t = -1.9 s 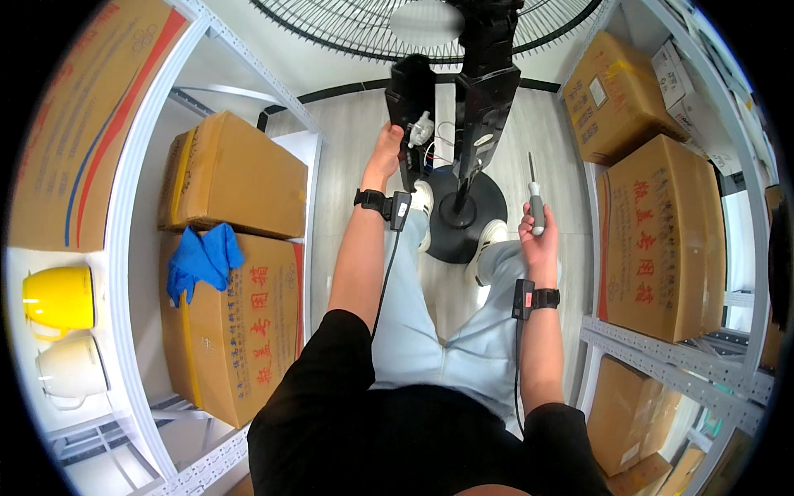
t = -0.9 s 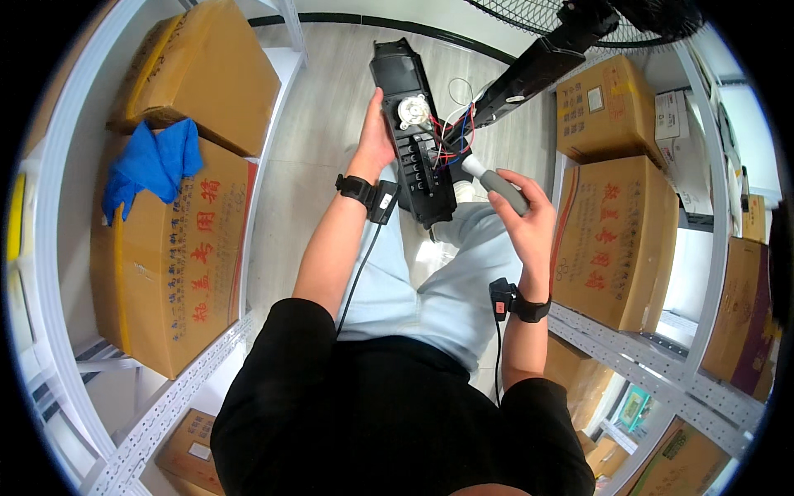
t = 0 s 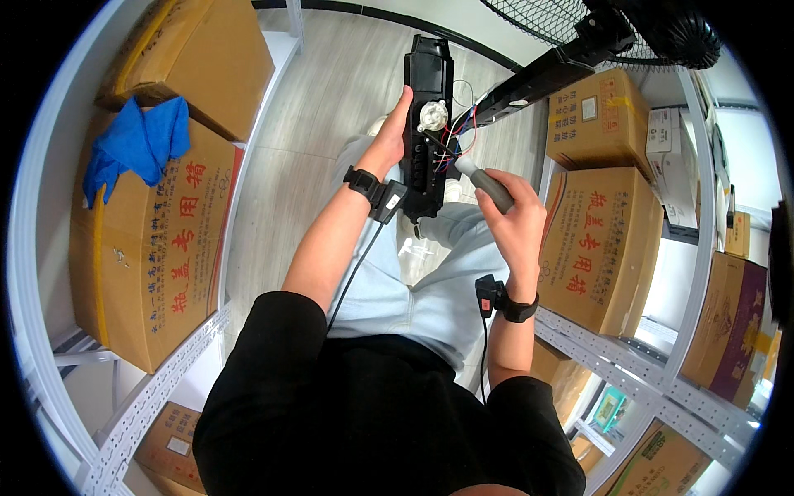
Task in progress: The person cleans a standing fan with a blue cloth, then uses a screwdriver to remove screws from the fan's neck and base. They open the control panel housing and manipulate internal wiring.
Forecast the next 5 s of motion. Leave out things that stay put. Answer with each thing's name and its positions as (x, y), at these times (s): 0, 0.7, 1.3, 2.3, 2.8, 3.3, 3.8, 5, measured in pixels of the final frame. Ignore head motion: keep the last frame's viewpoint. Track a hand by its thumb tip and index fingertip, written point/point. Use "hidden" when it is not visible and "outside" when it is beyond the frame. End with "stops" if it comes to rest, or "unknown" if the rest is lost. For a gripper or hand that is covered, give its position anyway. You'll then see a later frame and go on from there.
gray-handled screwdriver: (469, 169) (466, 166) (463, 163) (464, 145) (465, 134) (464, 135) (464, 132) (478, 136)
left hand: (407, 86)/(433, 96) (406, 87)/(431, 98) (404, 86)/(432, 98) (429, 105)/(432, 107) (429, 105)/(435, 110) (432, 110)/(435, 116) (426, 108)/(426, 114) (431, 110)/(422, 112)
right hand: (485, 192)/(494, 174) (484, 194)/(488, 171) (482, 193)/(480, 170) (477, 154)/(494, 138) (489, 139)/(501, 123) (481, 140)/(497, 123) (484, 131)/(502, 118) (498, 137)/(516, 129)

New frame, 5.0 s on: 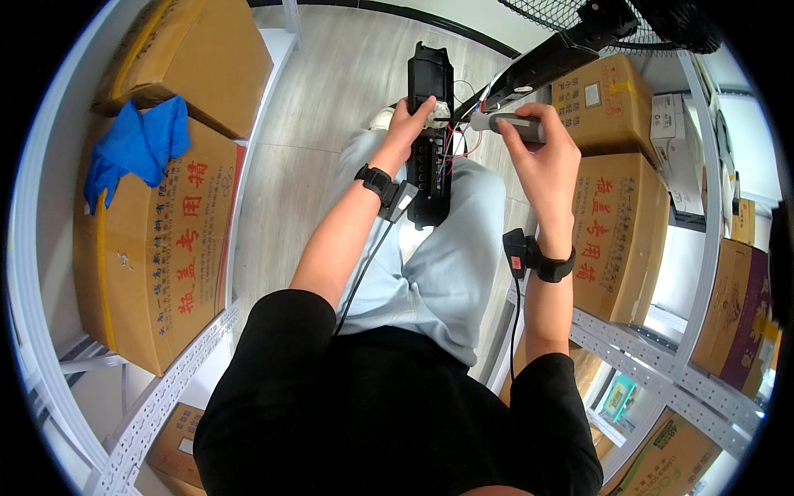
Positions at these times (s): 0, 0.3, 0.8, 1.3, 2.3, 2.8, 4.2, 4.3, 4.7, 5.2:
gray-handled screwdriver: (485, 122) (495, 107) (483, 102) (495, 104) (498, 144) (497, 137) (478, 102) (476, 99) (486, 99) (484, 100)
left hand: (434, 98)/(425, 101) (429, 98)/(395, 76) (430, 99)/(432, 83) (425, 96)/(428, 92) (397, 80)/(400, 68) (402, 86)/(398, 85) (412, 92)/(410, 99) stops
right hand: (505, 122)/(523, 114) (516, 113)/(534, 109) (504, 105)/(522, 100) (527, 111)/(540, 109) (534, 169)/(528, 171) (519, 150)/(531, 153) (484, 101)/(502, 86) (487, 102)/(501, 83) (493, 95)/(505, 79) (494, 95)/(505, 79)

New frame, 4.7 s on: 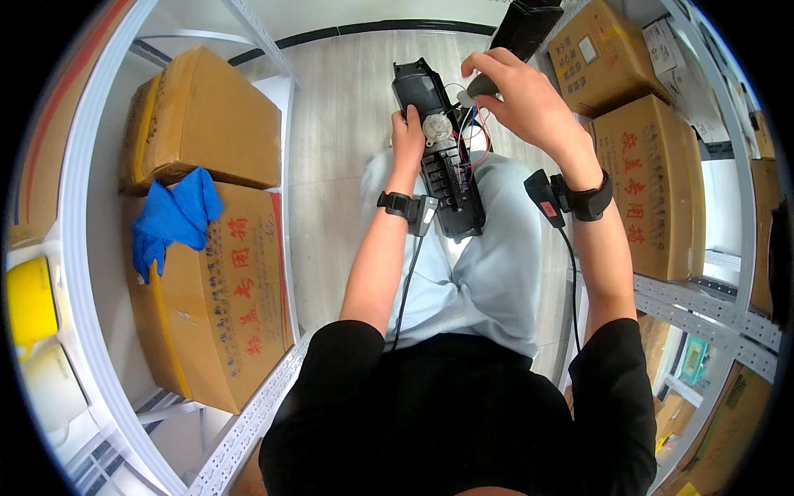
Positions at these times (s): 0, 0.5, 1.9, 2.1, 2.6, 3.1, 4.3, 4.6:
gray-handled screwdriver: (469, 95) (471, 96) (466, 94) (469, 94) (474, 88) (476, 87) (497, 167) (494, 164)
left hand: (409, 106)/(412, 113) (408, 109)/(409, 113) (406, 108)/(408, 113) (406, 108)/(408, 113) (415, 108)/(403, 88) (417, 109)/(418, 104) (439, 134)/(431, 120) (439, 134)/(429, 118)
right hand: (475, 89)/(479, 69) (479, 88)/(483, 68) (468, 89)/(480, 59) (474, 85)/(484, 65) (489, 85)/(498, 67) (482, 85)/(493, 70) (520, 170)/(532, 157) (517, 170)/(529, 159)

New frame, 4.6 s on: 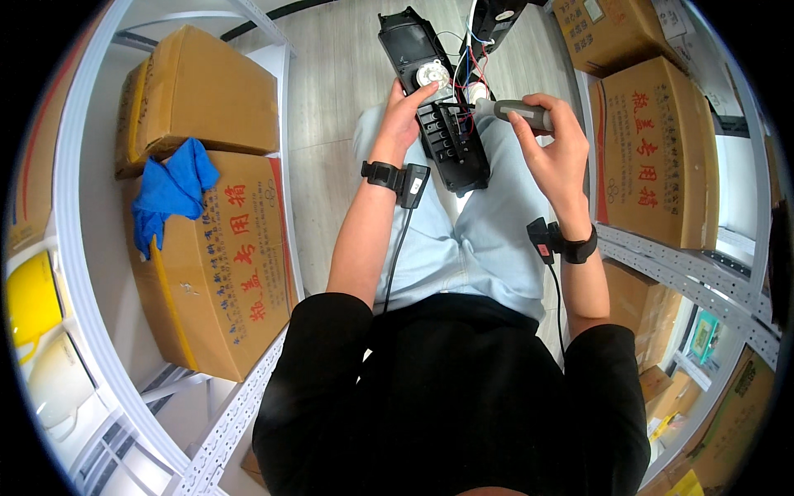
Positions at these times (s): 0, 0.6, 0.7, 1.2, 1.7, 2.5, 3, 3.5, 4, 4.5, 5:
gray-handled screwdriver: (490, 108) (487, 106) (488, 106) (483, 107) (469, 93) (471, 89) (470, 85) (473, 82) stops
right hand: (516, 114)/(529, 103) (512, 112)/(527, 101) (512, 112)/(527, 101) (499, 112)/(519, 99) (478, 94)/(493, 77) (478, 84)/(482, 61) (481, 80)/(496, 62) (488, 71)/(492, 53) (495, 75)/(496, 57) (487, 73)/(493, 53) (496, 74)/(501, 54)

